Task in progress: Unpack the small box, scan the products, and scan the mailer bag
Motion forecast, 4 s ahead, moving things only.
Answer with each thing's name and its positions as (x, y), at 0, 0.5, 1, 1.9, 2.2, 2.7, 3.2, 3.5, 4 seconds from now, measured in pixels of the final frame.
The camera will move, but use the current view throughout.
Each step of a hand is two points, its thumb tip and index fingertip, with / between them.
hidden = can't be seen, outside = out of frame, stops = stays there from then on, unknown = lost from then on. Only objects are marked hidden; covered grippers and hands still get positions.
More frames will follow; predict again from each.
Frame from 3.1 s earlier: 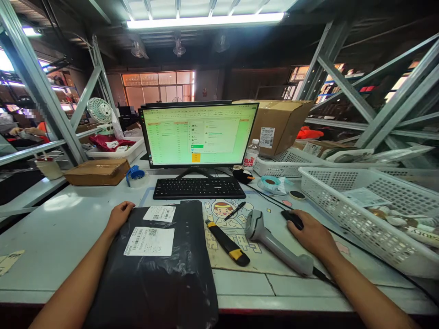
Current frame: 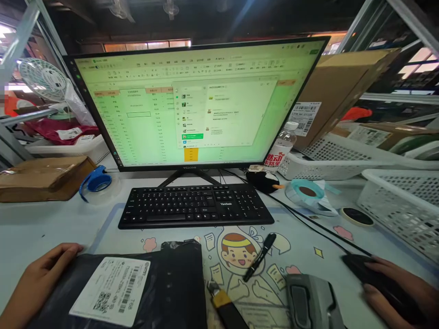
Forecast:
black computer mouse: hidden hidden (376, 283) (375, 283) (371, 277) (366, 272) (369, 275) stops
left hand: (77, 245)/(79, 249) (78, 246)/(79, 250) (77, 247)/(80, 251) (67, 255)/(79, 252) (70, 251)/(82, 249) (69, 253)/(81, 250) (68, 256)/(81, 250) stops

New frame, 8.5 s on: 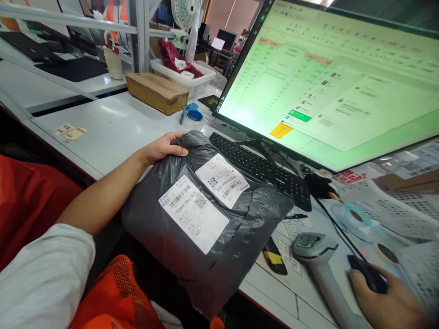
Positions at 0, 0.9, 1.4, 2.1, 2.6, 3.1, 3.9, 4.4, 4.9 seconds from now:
dark gray mailer bag: (202, 219) (201, 219) (205, 217) (199, 218) (197, 220) (187, 228) (189, 206) stops
left hand: (192, 152)/(195, 145) (193, 151)/(190, 145) (193, 152)/(194, 144) (192, 154)/(196, 144) (193, 154)/(198, 143) (193, 144)/(196, 149) (195, 157)/(190, 155) (193, 148)/(183, 151) (193, 146)/(183, 150)

